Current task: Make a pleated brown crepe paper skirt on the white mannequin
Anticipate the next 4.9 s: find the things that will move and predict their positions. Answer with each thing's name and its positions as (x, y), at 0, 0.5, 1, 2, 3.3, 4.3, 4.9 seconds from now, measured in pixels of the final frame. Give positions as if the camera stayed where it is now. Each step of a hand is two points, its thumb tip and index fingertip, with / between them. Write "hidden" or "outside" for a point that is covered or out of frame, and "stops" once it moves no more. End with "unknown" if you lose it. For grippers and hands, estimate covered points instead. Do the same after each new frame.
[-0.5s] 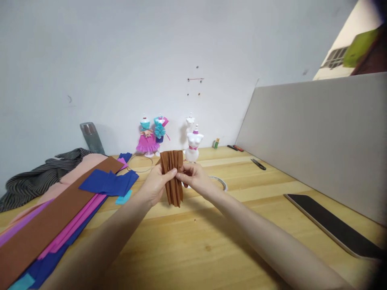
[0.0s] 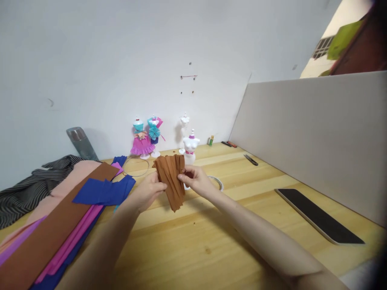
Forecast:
pleated brown crepe paper: (172, 181) (177, 175) (188, 162) (186, 162) (187, 163) (187, 166) (192, 167)
left hand: (171, 188)/(176, 172) (173, 172)/(174, 168) (180, 161)/(181, 158) (183, 158)/(182, 156) (185, 159)/(185, 154) (185, 162)/(184, 157) (193, 169)/(189, 166)
right hand: (178, 176)/(183, 180) (188, 174)/(193, 177) (201, 165)/(204, 167) (199, 164)/(197, 163) (198, 154)/(192, 158) (195, 158)/(192, 152) (188, 164)/(190, 157)

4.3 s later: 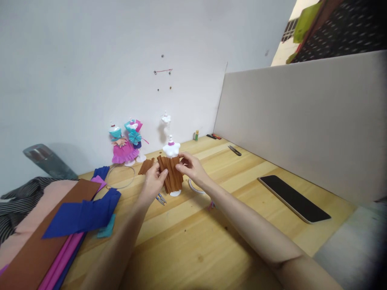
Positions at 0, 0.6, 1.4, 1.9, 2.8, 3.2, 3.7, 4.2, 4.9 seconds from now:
pleated brown crepe paper: (171, 174) (176, 175) (175, 178) (173, 180) (175, 186) (177, 187) (177, 184) (178, 185) (178, 188)
white mannequin with pink collar: (172, 164) (178, 167) (175, 171) (173, 170) (172, 180) stops
left hand: (168, 170)/(168, 163) (177, 178)/(173, 175) (173, 173)/(169, 164) (170, 173)/(169, 166) (171, 174)/(162, 169) (176, 177)/(170, 166) stops
right hand: (177, 166)/(174, 159) (170, 173)/(173, 164) (177, 171)/(173, 157) (171, 175)/(173, 149) (182, 182)/(164, 162) (184, 183)/(165, 163) (181, 173)/(174, 168) (186, 174)/(175, 167) (185, 178)/(178, 179)

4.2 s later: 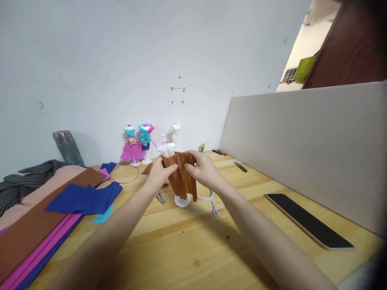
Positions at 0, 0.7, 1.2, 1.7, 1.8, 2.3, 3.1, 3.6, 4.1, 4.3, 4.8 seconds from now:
pleated brown crepe paper: (182, 176) (181, 179) (181, 180) (178, 178) (177, 178) (179, 176) (178, 178) (179, 183) (181, 180) (180, 180) (175, 179)
left hand: (178, 165)/(174, 158) (179, 167)/(177, 158) (179, 166)/(175, 159) (179, 168)/(177, 159) (181, 167)/(178, 159) (187, 166)/(182, 157) (180, 165)/(179, 157) (175, 163)/(177, 159) (190, 173)/(184, 157) (189, 176)/(184, 161) (177, 171)/(176, 159)
right hand: (190, 166)/(181, 159) (189, 169)/(183, 168) (189, 166)/(184, 163) (181, 162)/(176, 166) (183, 162)/(177, 164) (184, 162)/(184, 161) (180, 169)/(175, 160) (181, 169)/(178, 168) (182, 172)/(174, 168) (181, 168)/(175, 168) (181, 168)/(176, 163)

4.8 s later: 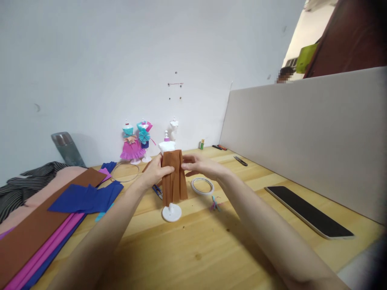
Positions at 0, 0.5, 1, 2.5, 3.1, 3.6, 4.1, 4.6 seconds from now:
pleated brown crepe paper: (174, 176) (174, 174) (173, 175) (153, 182) (155, 181) (153, 183) (156, 177) (155, 178)
white mannequin with pink collar: (169, 173) (165, 175) (165, 175) (146, 186) (150, 185) (150, 186) (153, 182) (152, 182)
left hand: (175, 168)/(174, 156) (169, 174)/(173, 159) (166, 170)/(166, 156) (144, 175)/(142, 172) (145, 167)/(142, 178) (143, 168)/(138, 178) (148, 163)/(152, 168) (146, 165)/(147, 168)
right hand: (180, 165)/(175, 160) (178, 173)/(172, 165) (177, 172)/(169, 162) (146, 173)/(146, 165) (150, 171)/(149, 166) (152, 172)/(150, 163) (153, 168)/(153, 162) (154, 166)/(156, 166)

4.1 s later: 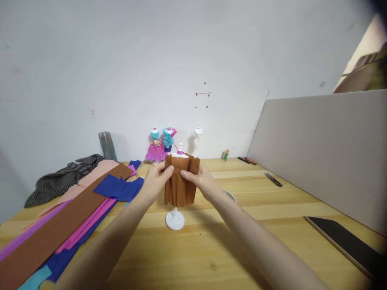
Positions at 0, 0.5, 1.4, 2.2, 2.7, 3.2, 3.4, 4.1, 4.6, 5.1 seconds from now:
left hand: (175, 166)/(177, 171) (172, 167)/(172, 170) (170, 169)/(173, 168) (170, 168)/(174, 166) (172, 171)/(173, 180) (174, 172)/(171, 173) (173, 173)/(171, 175) (174, 171)/(174, 177) (173, 171)/(175, 177) (174, 171)/(174, 174)
right hand: (180, 172)/(179, 165) (179, 170)/(181, 169) (177, 171)/(179, 170) (177, 173)/(179, 171) (179, 173)/(181, 173) (181, 175)/(180, 169) stops

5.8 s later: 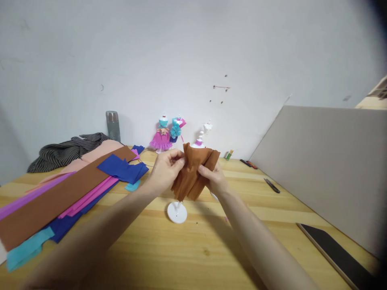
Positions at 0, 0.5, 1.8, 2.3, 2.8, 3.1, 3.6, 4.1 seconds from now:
left hand: (188, 159)/(187, 163) (186, 159)/(179, 159) (188, 163)/(183, 166) (186, 165)/(183, 163) (193, 170)/(186, 156) (193, 169)/(182, 159) (196, 175)/(193, 164) (192, 168)/(192, 161)
right hand: (198, 166)/(192, 158) (194, 167)/(189, 161) (191, 160)/(195, 167) (192, 159)/(192, 162) (189, 163)/(189, 159) (190, 163)/(188, 158) (190, 166)/(188, 159) (193, 167)/(186, 158)

